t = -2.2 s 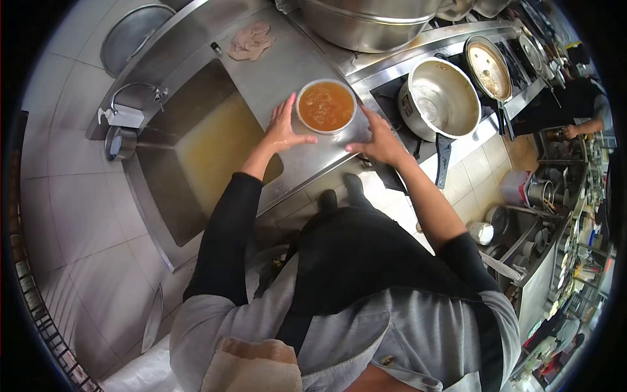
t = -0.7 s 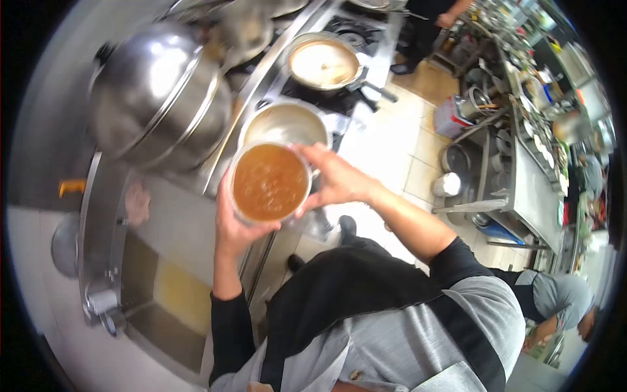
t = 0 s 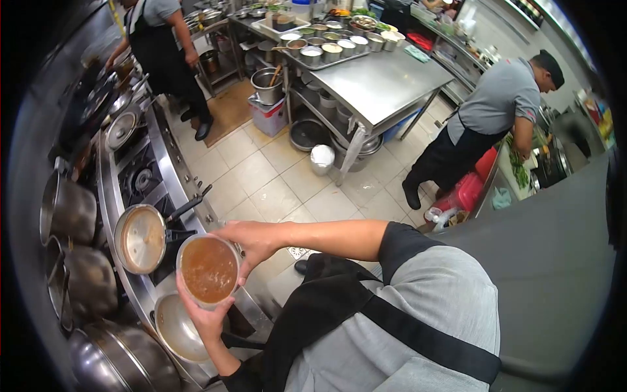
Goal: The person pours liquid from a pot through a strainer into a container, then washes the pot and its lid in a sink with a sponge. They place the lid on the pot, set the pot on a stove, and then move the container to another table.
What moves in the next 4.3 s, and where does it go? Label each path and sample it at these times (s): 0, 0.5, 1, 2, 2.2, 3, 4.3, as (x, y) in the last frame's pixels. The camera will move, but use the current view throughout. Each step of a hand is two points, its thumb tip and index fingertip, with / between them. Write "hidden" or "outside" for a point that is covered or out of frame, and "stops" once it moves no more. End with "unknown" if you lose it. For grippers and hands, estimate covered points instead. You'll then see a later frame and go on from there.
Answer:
clear plastic container of broth: (210, 270) (309, 140) (362, 69) (401, 50) (399, 50) hidden hidden
left hand: (234, 296)/(180, 268) (318, 166)/(280, 131) (355, 89)/(345, 59) (399, 59)/(390, 45) (394, 58)/(382, 42) (334, 261)/(329, 268) (233, 349)/(225, 349)
right hand: (247, 281)/(207, 237) (334, 163)/(314, 123) (372, 83)/(369, 62) (407, 61)/(405, 50) (412, 67)/(412, 58) (302, 153)/(295, 151) (213, 275)/(215, 269)

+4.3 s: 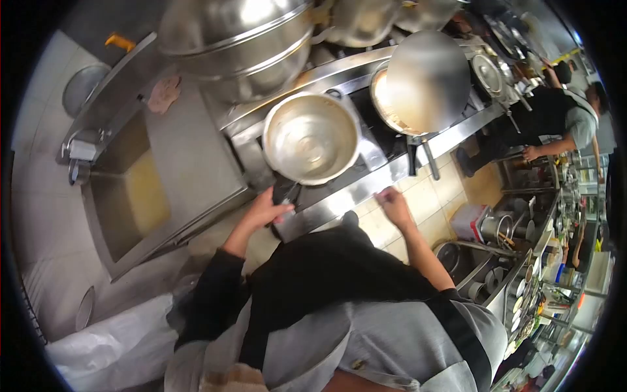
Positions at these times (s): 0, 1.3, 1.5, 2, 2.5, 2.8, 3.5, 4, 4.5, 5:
pressure cooker pot with black handle: (312, 139) (104, 213) (101, 216) (102, 194) (103, 196) (101, 181) (100, 193) (102, 192) (102, 197) (106, 198)
blue and green sponge: hidden (75, 174) (75, 174) (75, 174) (70, 173) (92, 193) (115, 208) (123, 188) (116, 176) (127, 172)
left hand: (293, 205)/(288, 189) (123, 252)/(123, 250) (120, 246)/(121, 248) (114, 218)/(116, 222) (114, 215)/(116, 219) (112, 209)/(114, 212) (111, 216)/(113, 220) (112, 222)/(113, 223) (111, 227)/(112, 228) (119, 225)/(118, 228)
right hand: (376, 193)/(381, 196) (134, 164)/(139, 152) (104, 161)/(103, 156) (69, 173)/(72, 170) (73, 173)/(74, 166) (91, 189)/(94, 184) (105, 207)/(107, 207) (109, 194)/(116, 192) (117, 180)/(113, 178) (120, 173)/(123, 164)

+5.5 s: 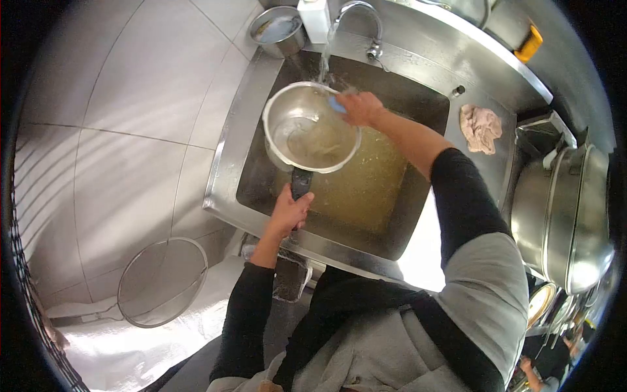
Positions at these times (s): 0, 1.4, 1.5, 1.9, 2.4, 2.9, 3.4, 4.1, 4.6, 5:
pressure cooker pot with black handle: (311, 128) (324, 126) (322, 126) (332, 134) (339, 145) (342, 138) (336, 158) (319, 137) (327, 149) (329, 122)
blue and green sponge: (337, 104) (303, 139) (313, 155) (334, 160) (378, 144) (322, 145) (309, 145) (311, 137) (311, 112) (273, 24)
left hand: (313, 193)/(302, 190) (313, 177)/(307, 175) (315, 175)/(311, 173) (328, 146)/(331, 160) (341, 198)/(332, 196) (322, 188)/(317, 190) (307, 210)/(302, 205) (326, 188)/(319, 191) (322, 188)/(317, 187) (279, 128)/(279, 121)
right hand: (339, 107)/(333, 90) (308, 136)/(304, 122) (312, 157)/(307, 145) (340, 156)/(341, 157) (365, 139)/(374, 142) (326, 146)/(329, 130) (328, 142)/(328, 138) (315, 152)/(316, 138) (306, 96)/(302, 94) (323, 18)/(310, 22)

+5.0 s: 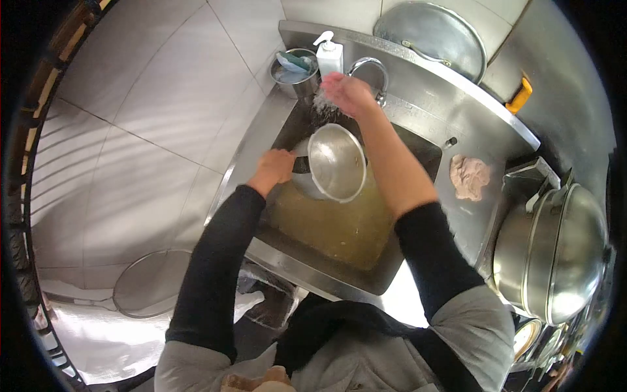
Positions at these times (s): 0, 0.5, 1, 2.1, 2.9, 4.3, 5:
pressure cooker pot with black handle: (331, 164) (371, 179) (362, 171) (345, 171) (343, 171) (451, 302) (482, 346)
pressure cooker lid with black handle: (525, 339) (525, 339) (525, 339) (525, 339) (525, 339) (520, 357) (518, 357)
left hand: (286, 164)/(287, 158) (368, 135)/(365, 137) (308, 175)/(308, 167) (285, 210)/(278, 200) (337, 214)/(330, 218) (375, 328)/(376, 318) (440, 357)/(446, 344)
right hand: (338, 69)/(327, 70) (406, 120)/(395, 120) (364, 115)/(354, 117) (342, 185)/(336, 171) (369, 122)/(374, 125) (489, 375)/(491, 383) (491, 372)/(489, 375)

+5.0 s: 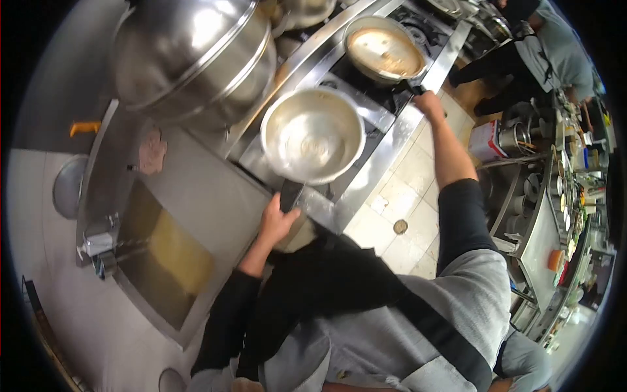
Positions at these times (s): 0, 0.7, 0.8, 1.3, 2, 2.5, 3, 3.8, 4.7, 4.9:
pressure cooker pot with black handle: (312, 136) (297, 130) stops
pressure cooker lid with black handle: (386, 54) (342, 39) (270, 64) (105, 289) (114, 289) (109, 289) (101, 271) (108, 265) (107, 271) (108, 272)
blue and green sponge: (99, 266) (99, 266) (99, 266) (99, 266) (99, 266) (89, 271) (136, 260) (127, 239) (129, 272) (140, 272)
left hand: (297, 209)/(286, 197) (233, 221)/(218, 203) (198, 222)/(185, 209) (152, 269)/(163, 266) (167, 279)/(170, 284) (163, 290)/(168, 294) (152, 277)/(153, 280) (157, 280)/(157, 281) (153, 289)/(152, 291) (153, 288)/(153, 290)
right hand: (414, 96)/(424, 98) (462, 125)/(461, 94) (419, 134)/(414, 99) (160, 262)/(165, 255) (99, 261)/(100, 262) (93, 272)/(89, 266) (131, 260)/(126, 251) (121, 245)/(124, 237) (128, 269)/(124, 265) (137, 270)/(134, 273)

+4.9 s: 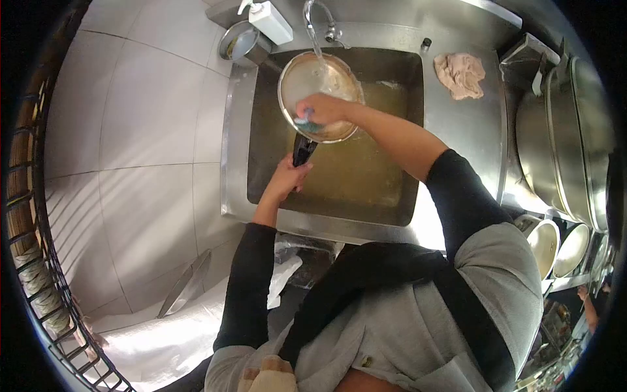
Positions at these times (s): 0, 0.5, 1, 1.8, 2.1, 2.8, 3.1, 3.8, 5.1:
pressure cooker lid with black handle: (320, 97) (310, 82) (290, 87) (313, 91) (324, 88) (300, 97) (304, 101) (322, 104) (351, 99)
blue and green sponge: (308, 122) (317, 89) (318, 110) (328, 107) (300, 102) (353, 77) (314, 119) (298, 75) (396, 157)
left hand: (310, 161)/(302, 159) (312, 150)/(302, 149) (299, 149)/(291, 148) (314, 152)/(308, 155) (319, 144)/(312, 148) (303, 163)/(298, 167) (307, 165)/(301, 167) (317, 170)/(312, 172) (322, 54)/(319, 55)
right hand: (307, 116)/(296, 111) (321, 98)/(316, 92) (317, 111)/(311, 109) (334, 96)/(335, 89) (310, 104)/(304, 99) (353, 82)/(354, 76) (324, 119)/(318, 108) (295, 80)/(294, 69) (410, 136)/(392, 126)

